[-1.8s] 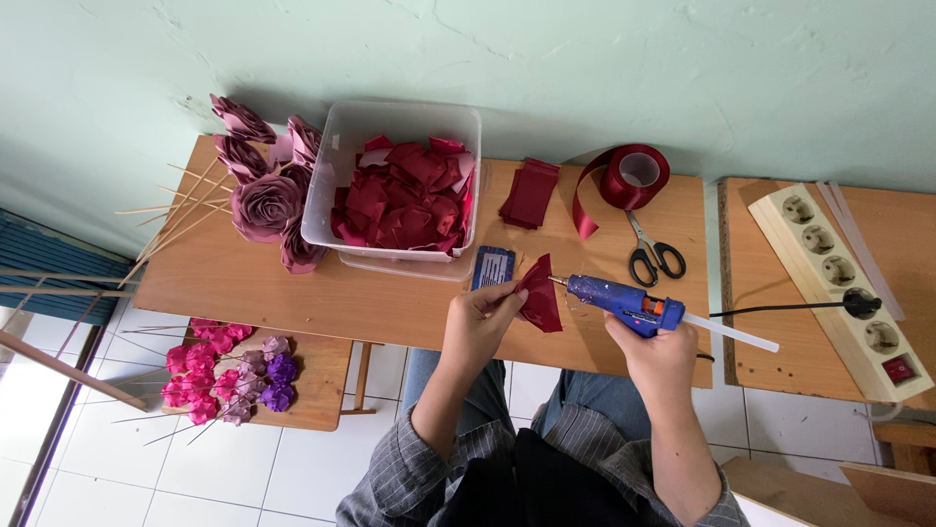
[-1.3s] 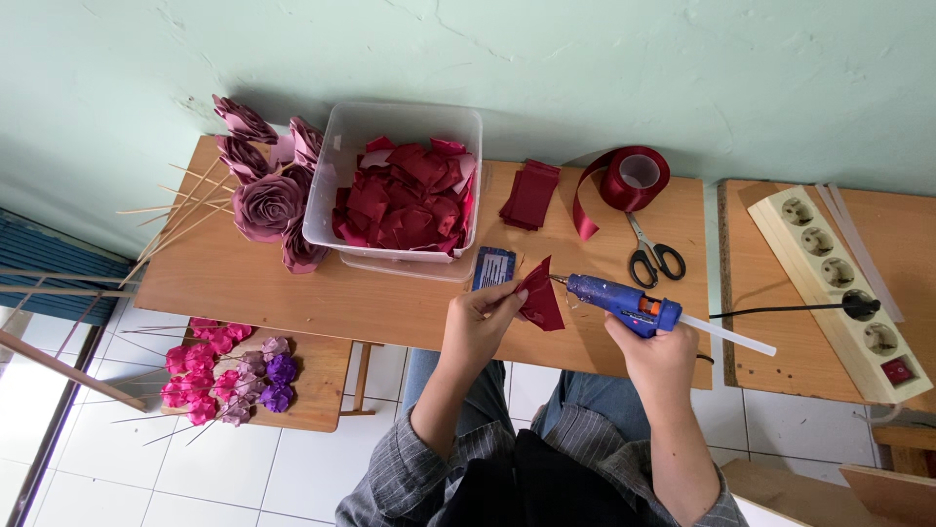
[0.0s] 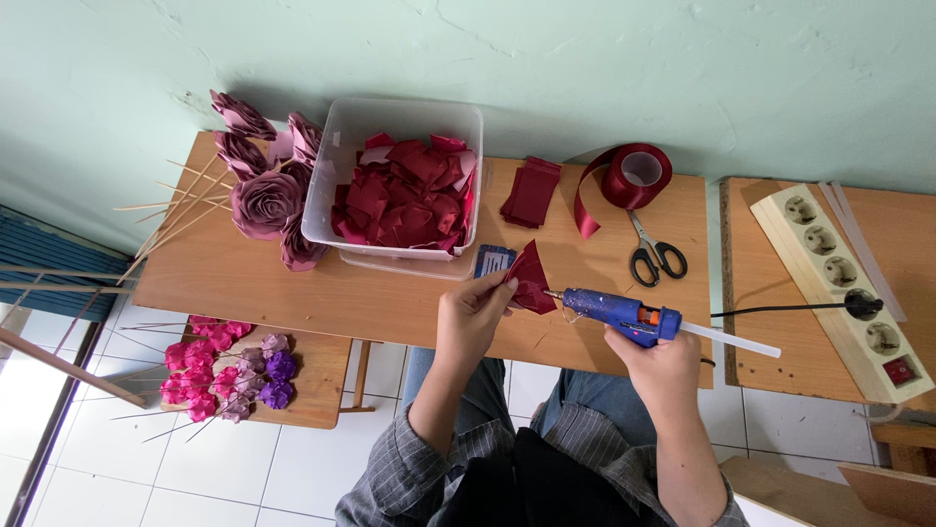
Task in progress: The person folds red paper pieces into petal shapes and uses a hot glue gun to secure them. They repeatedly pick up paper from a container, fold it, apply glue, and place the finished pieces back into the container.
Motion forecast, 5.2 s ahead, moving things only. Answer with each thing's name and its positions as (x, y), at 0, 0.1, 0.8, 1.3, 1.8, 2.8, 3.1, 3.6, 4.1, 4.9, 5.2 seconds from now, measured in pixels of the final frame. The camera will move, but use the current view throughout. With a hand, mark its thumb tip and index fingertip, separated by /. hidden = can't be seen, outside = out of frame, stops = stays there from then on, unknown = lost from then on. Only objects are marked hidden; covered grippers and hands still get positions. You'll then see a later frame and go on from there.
blue hot glue gun: (619, 312) (619, 312) (614, 308) (605, 270) (608, 274) stops
red ribbon piece: (529, 281) (530, 281) (531, 281) (530, 280) (527, 277) (568, 294) (563, 290) (570, 289) (558, 285) (568, 291) (568, 289)
left hand: (512, 284)/(512, 272) (512, 285)/(512, 270) (512, 285)/(512, 273) (509, 284)/(512, 273) (507, 282)/(510, 273) (561, 332)/(540, 270) (557, 331)/(567, 318) (564, 326)/(576, 325) (558, 320)/(558, 316) (571, 323)/(559, 318) (569, 320)/(557, 314)
right hand: (606, 323)/(634, 356) (607, 325)/(635, 358) (610, 321)/(630, 349) (589, 279)/(619, 294) (602, 308)/(665, 277) (582, 329)/(617, 289) (575, 325)/(609, 286) (577, 327)/(606, 287) (581, 332)/(597, 313) (577, 321)/(590, 319) (581, 319)/(595, 320)

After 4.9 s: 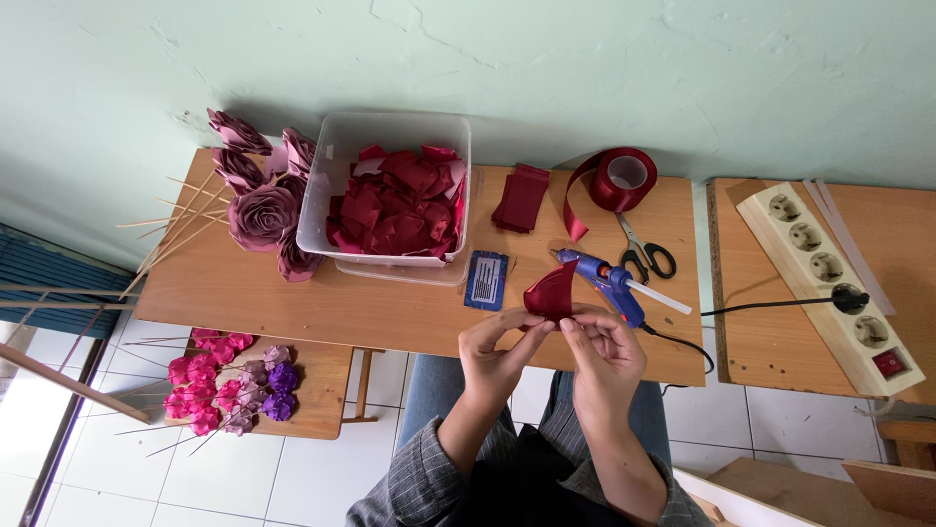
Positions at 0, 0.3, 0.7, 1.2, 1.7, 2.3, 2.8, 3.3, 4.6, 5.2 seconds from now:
red ribbon piece: (551, 293) (552, 290) (552, 295) (556, 296) (561, 298) (548, 292) (552, 322) (569, 299) (575, 306) (576, 309)
left hand: (555, 324)/(542, 318) (553, 321)/(542, 316) (547, 317)/(499, 304) (548, 317)/(502, 306) (550, 321)/(505, 319) (533, 310)/(497, 274) (521, 318)/(523, 270) (556, 331)/(561, 326) (561, 326)/(544, 312) (563, 322)/(519, 300)
right hand: (561, 321)/(574, 319) (566, 320)/(580, 320) (557, 319)/(585, 303) (568, 319)/(593, 301) (576, 324)/(599, 303) (623, 319)/(609, 285) (667, 328)/(562, 307) (654, 323)/(584, 288) (564, 329)/(575, 326) (561, 328)/(585, 331)

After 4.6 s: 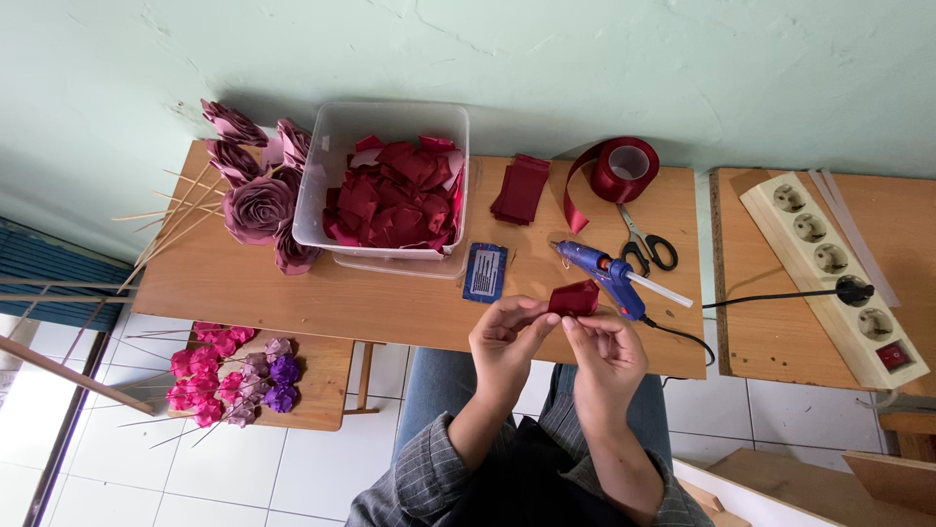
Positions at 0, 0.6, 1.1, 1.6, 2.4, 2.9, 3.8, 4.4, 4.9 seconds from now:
blue hot glue gun: (598, 266) (598, 266) (598, 266) (598, 266) (598, 266) (598, 266) (598, 266) (595, 265) (620, 280)
red ribbon piece: (573, 299) (574, 302) (575, 300) (538, 295) hidden hidden hidden hidden hidden
red ribbon piece: hidden hidden hidden hidden (521, 184) (521, 191) (545, 325) (526, 303) (524, 306)
left hand: (559, 319)/(542, 305) (561, 315)/(517, 293) (553, 310)/(515, 278) (533, 287)/(527, 266) (510, 237)/(539, 211) (516, 226)/(514, 232) (542, 331)/(534, 307) (516, 299)/(514, 292) (513, 296)/(511, 292)
right hand: (562, 322)/(573, 319) (559, 321)/(583, 324) (568, 313)/(602, 322) (544, 330)/(572, 309) (593, 342)/(598, 335) (603, 349)/(606, 344) (550, 332)/(552, 342) (594, 296)/(609, 284) (604, 295)/(616, 300)

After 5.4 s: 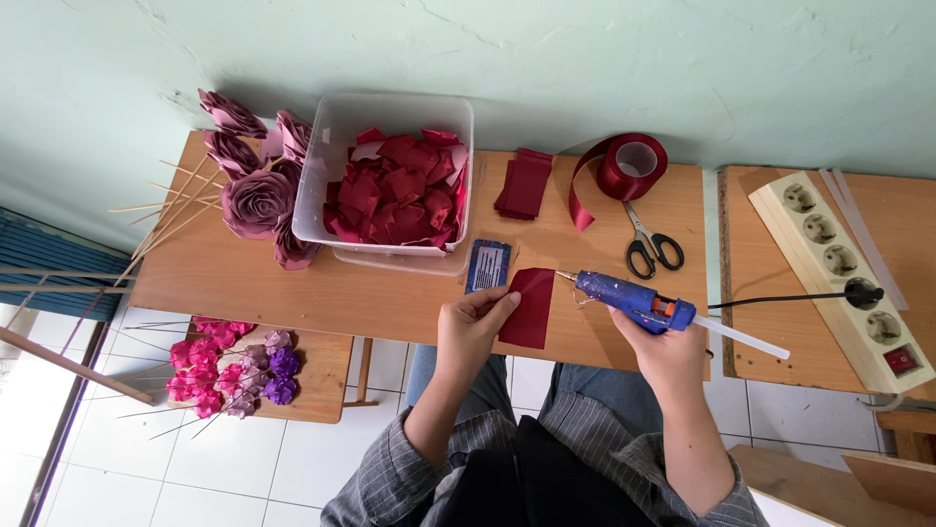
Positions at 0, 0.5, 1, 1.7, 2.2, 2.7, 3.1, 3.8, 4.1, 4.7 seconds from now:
blue hot glue gun: (629, 299) (623, 300) (630, 304) (616, 316) (610, 315) (601, 287) (597, 262) (606, 267) stops
red ribbon piece: (528, 307) (529, 309) (518, 289) (509, 270) (510, 271) (506, 270) (500, 270) (543, 300) (549, 305) (574, 280)
left hand: (515, 296)/(513, 291) (519, 298)/(516, 293) (500, 286)/(501, 279) (492, 270)/(493, 265) (492, 271)/(495, 266) (487, 271)/(491, 265) (487, 270)/(489, 264) (531, 295)/(533, 290) (533, 301)/(535, 288) (549, 316)/(552, 300)
right hand: (613, 311)/(629, 329) (609, 309)/(626, 334) (615, 315)/(631, 336) (604, 323)/(626, 352) (599, 322)/(625, 351) (590, 292)/(617, 321) (571, 278)/(618, 260) (572, 338)/(564, 315) (569, 340)/(561, 327) (576, 314)/(575, 308)

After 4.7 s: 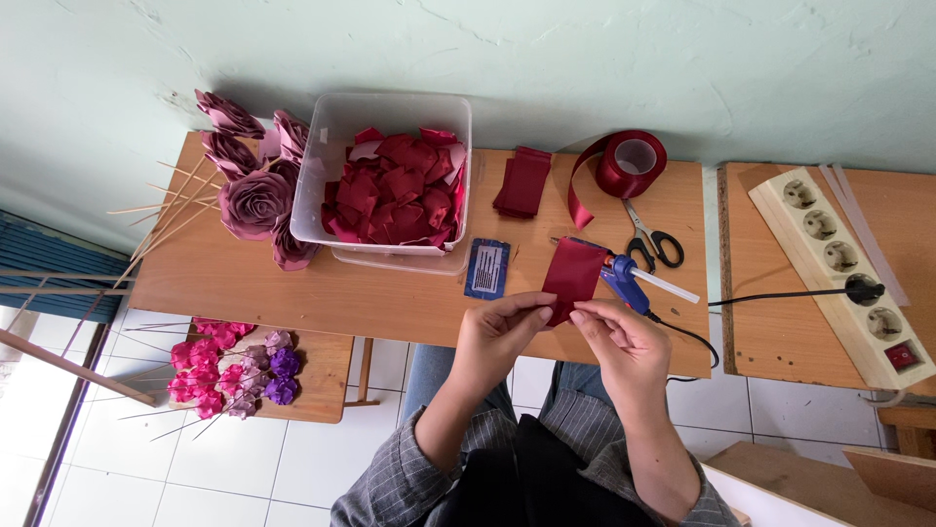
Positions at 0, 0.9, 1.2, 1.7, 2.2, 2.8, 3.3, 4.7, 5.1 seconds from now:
red ribbon piece: (572, 278) (568, 285) (566, 279) (576, 284) (536, 310) (542, 323) (536, 332) (541, 332) (537, 341)
left hand: (547, 315)/(550, 299) (560, 324)/(553, 299) (559, 318)/(551, 291) (551, 320)/(556, 295) (545, 305)/(538, 289) (545, 304)/(546, 300) (530, 304)/(540, 308) (547, 311)/(551, 301) (547, 311)/(548, 303)
right hand: (575, 313)/(573, 306) (569, 308)/(596, 288) (563, 307)/(566, 297) (560, 306)/(562, 298) (529, 337)/(531, 335) (556, 308)/(559, 300) (565, 318)/(549, 312) (546, 327)/(546, 329) (547, 327)/(544, 337)

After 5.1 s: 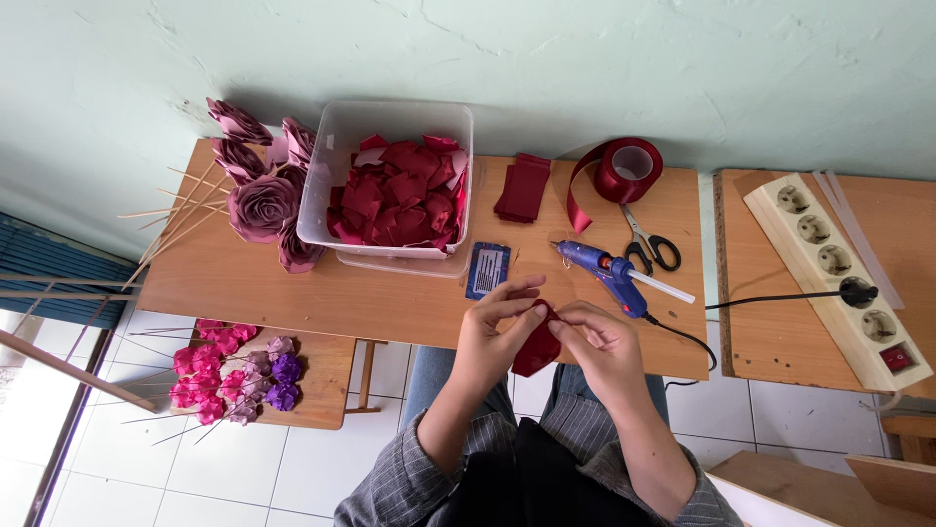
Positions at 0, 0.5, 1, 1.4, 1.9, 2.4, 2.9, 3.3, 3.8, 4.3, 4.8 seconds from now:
blue hot glue gun: (601, 266) (601, 266) (601, 266) (601, 266) (596, 265) (622, 307) (601, 310) stops
red ribbon piece: (537, 338) (540, 313) (549, 311) (539, 301) (531, 296) (532, 297) (531, 299) (531, 299) (531, 298) stops
left hand: (546, 309)/(547, 302) (532, 297)/(541, 285) (555, 327)/(548, 323) (526, 304)/(525, 296) (517, 298)/(517, 288) (516, 297)/(516, 286) (516, 300)/(516, 286) (517, 298)/(517, 286) (517, 297)/(518, 284) (512, 295)/(512, 281) (508, 295)/(507, 281)
right hand: (546, 324)/(543, 335) (546, 326)/(549, 321) (554, 321)/(561, 324) (589, 304)/(596, 312) (586, 283)/(617, 273) (601, 322)/(619, 336) (586, 319)/(603, 335) (584, 321)/(601, 337) (581, 320)/(600, 341) (589, 322)/(604, 342) (591, 322)/(606, 339)

